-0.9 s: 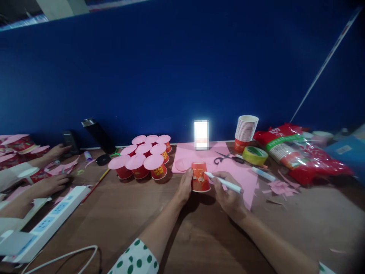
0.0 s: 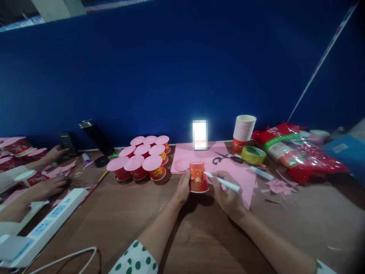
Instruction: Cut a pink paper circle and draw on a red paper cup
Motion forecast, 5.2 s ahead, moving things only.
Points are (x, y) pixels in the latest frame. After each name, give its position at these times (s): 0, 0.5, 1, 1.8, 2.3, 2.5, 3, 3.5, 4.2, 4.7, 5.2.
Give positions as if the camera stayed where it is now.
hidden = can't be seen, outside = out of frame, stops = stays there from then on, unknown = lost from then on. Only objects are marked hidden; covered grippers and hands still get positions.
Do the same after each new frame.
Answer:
red paper cup: (198, 177) (198, 177) (198, 177) (199, 178) (198, 178) (198, 178) (198, 178) (198, 177) (198, 177) (198, 177) (192, 170)

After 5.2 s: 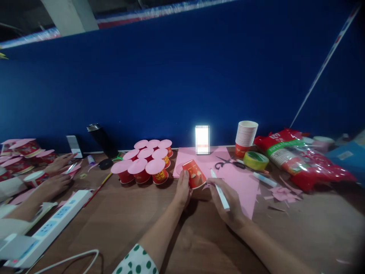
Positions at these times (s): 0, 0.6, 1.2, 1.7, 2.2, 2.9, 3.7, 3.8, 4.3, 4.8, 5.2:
red paper cup: (194, 174) (197, 172) (198, 174) (199, 175) (201, 176) stops

